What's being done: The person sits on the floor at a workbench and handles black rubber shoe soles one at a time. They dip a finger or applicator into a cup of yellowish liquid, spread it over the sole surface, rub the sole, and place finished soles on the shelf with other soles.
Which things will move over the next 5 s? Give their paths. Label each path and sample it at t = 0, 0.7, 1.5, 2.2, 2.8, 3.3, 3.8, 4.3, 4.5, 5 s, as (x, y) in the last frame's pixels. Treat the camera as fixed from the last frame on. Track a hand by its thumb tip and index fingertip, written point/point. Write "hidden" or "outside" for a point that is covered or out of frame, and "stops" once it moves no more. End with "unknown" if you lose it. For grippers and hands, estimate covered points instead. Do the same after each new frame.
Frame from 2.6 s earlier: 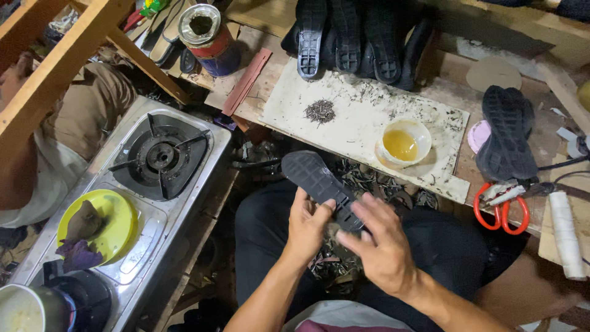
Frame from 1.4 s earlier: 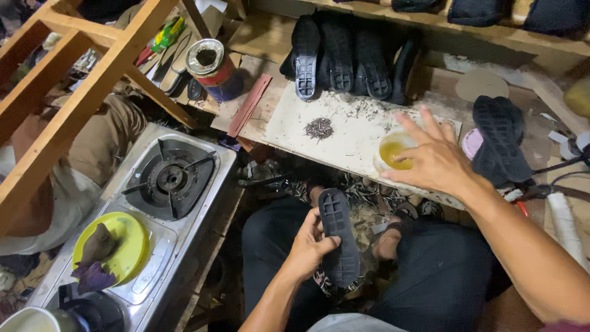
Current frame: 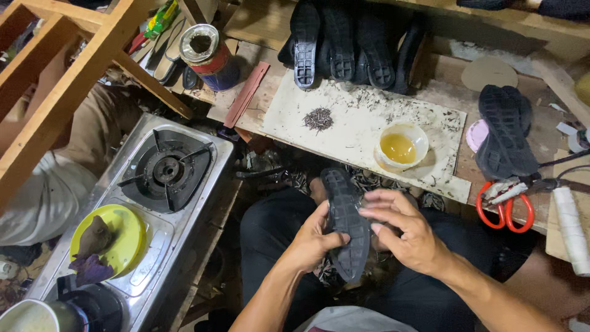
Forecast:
black rubber shoe sole: (347, 223) (340, 212) (326, 194) (322, 236) (326, 239) (337, 241) (332, 233) (341, 216) (341, 211) (324, 199)
left hand: (347, 240)/(350, 205) (344, 231)/(342, 190) (340, 208)/(326, 177) (304, 217)/(346, 212) (283, 217)/(330, 194) (286, 215)/(344, 195) (289, 214)/(328, 205) (283, 207)/(336, 184) (283, 203)/(336, 179) (276, 217)/(311, 176)
right hand: (377, 229)/(361, 213) (379, 228)/(357, 217) (375, 233)/(353, 231) (369, 194)/(366, 163) (402, 187)/(396, 193) (370, 218)/(357, 203) (397, 170)/(407, 158) (368, 216)/(360, 203) (348, 279)/(333, 254) (338, 264)/(344, 218)

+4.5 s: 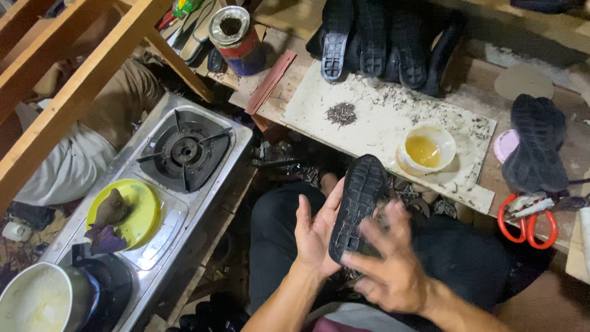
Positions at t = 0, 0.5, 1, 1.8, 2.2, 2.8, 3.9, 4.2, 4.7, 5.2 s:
black rubber shoe sole: (357, 208) (341, 194) (367, 151) (442, 39) (446, 47) stops
black rubber shoe sole: (534, 144) (534, 144) (534, 144) (534, 144) (534, 144) (536, 143) (350, 213) (348, 206) (353, 209) (369, 191)
left hand: (298, 194)/(354, 176) (291, 207)/(328, 170) (296, 213)/(327, 176) (290, 206)/(321, 190) (301, 208)/(326, 200) (312, 213)/(334, 206) (296, 188)/(339, 174) (295, 190)/(338, 172) (340, 207)/(341, 187) (333, 207)/(334, 174)
right hand: (358, 277)/(344, 249) (348, 260)/(358, 215) (402, 193)/(413, 152) (424, 60)/(452, 2) (452, 111)/(474, 70) (500, 155)/(529, 131) (419, 223)/(428, 198) (383, 247)/(388, 209) (398, 235)/(400, 205) (431, 222)/(443, 196)

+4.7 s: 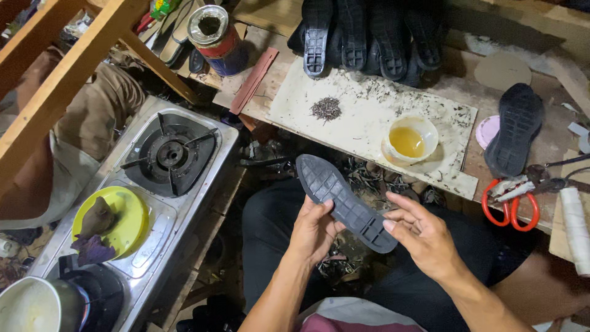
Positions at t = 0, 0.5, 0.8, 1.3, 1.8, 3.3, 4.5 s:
black rubber shoe sole: (343, 203) (357, 184) (510, 128) (520, 136) stops
black rubber shoe sole: hidden hidden hidden outside outside outside (281, 125)
black rubber shoe sole: hidden hidden hidden hidden hidden (447, 331) (276, 121)
left hand: (330, 202)/(331, 182) (322, 203)/(322, 170) (317, 209)/(329, 179) (350, 251)/(362, 231) (328, 255)/(335, 250) (345, 254)/(348, 249) (278, 108)/(283, 101)
right hand: (389, 226)/(390, 197) (420, 211)/(431, 185) (522, 160)/(546, 143) (432, 282)/(438, 273) outside (447, 331)/outside (463, 274)/(502, 274)

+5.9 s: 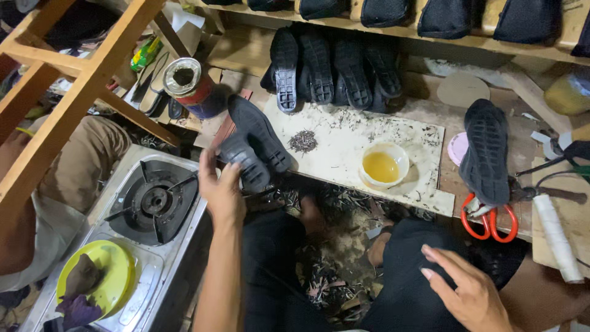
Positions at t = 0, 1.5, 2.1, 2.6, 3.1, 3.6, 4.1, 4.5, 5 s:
black rubber shoe sole: (242, 161) (332, 260) (335, 246) (330, 226) (323, 239) (338, 242) (320, 223) (315, 212) (319, 251)
left hand: (237, 159)/(209, 138) (328, 256)/(338, 235) (329, 245)/(336, 227) (336, 248)/(335, 224) (326, 254)/(329, 233) (336, 264)/(341, 224) (322, 244)/(324, 211) (323, 229)/(318, 202) (308, 267)/(331, 245)
right hand: (427, 274)/(428, 248) (374, 230)/(351, 220) (372, 245)/(354, 230) (358, 263)/(349, 231) (382, 192)/(393, 172) (366, 256)/(346, 233) (365, 257)/(348, 261) (368, 255)/(347, 255) (378, 239)/(379, 188)

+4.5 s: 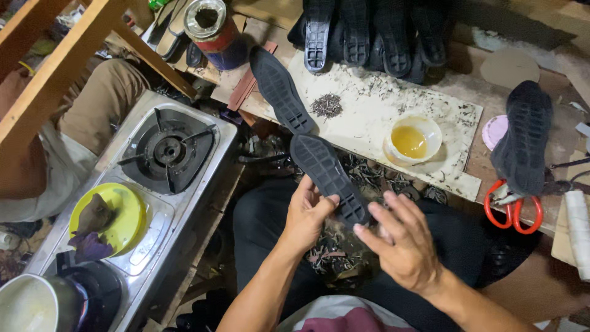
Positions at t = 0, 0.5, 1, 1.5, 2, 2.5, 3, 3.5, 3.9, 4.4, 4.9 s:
black rubber shoe sole: (330, 181) (330, 219) (354, 232) (337, 223) (346, 234) (343, 226) (330, 217) (331, 206) (325, 194) (325, 186) (329, 226)
left hand: (336, 198)/(334, 171) (318, 233)/(342, 216) (342, 246)/(359, 214) (334, 230)/(339, 197) (344, 234)/(355, 195) (341, 229)/(347, 198) (332, 225)/(336, 195) (333, 222)/(336, 185) (334, 216)/(333, 178) (335, 204)/(326, 170) (313, 240)/(338, 212)
right hand: (379, 230)/(358, 226) (392, 214)/(400, 163) (365, 202)/(358, 164) (402, 163)/(421, 154) (380, 219)/(359, 202) (377, 234)/(355, 225) (401, 176)/(405, 169) (381, 233)/(361, 228) (369, 230)/(345, 225) (371, 230)/(349, 225) (381, 219)/(381, 160)

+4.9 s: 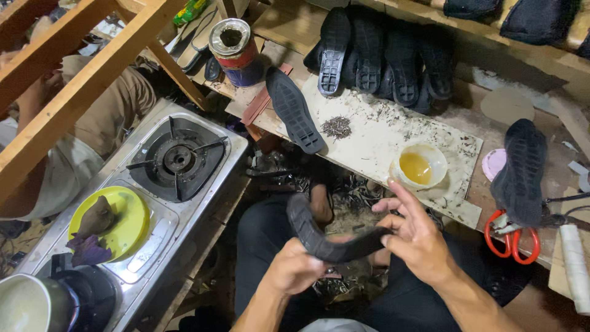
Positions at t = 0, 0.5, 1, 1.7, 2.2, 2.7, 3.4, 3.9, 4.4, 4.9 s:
black rubber shoe sole: (332, 244) (311, 252) (317, 256) (306, 247) (339, 246) (330, 240) (338, 234) (321, 219) (332, 185) (495, 107)
left hand: (316, 258)/(341, 231) (291, 227)/(329, 214) (280, 229)/(333, 206) (281, 219)/(308, 209) (279, 224)/(337, 204) (272, 216)/(331, 194) (281, 208)/(338, 189) (269, 200)/(315, 177) (283, 197)/(315, 167) (321, 239)/(332, 228)
right hand: (384, 240)/(385, 183) (373, 226)/(377, 193) (359, 228)/(361, 201) (394, 193)/(407, 176) (365, 243)/(351, 212) (370, 224)/(374, 203) (345, 287)/(332, 256) (328, 298)/(324, 259) (352, 258)/(361, 203) (479, 115)/(538, 80)

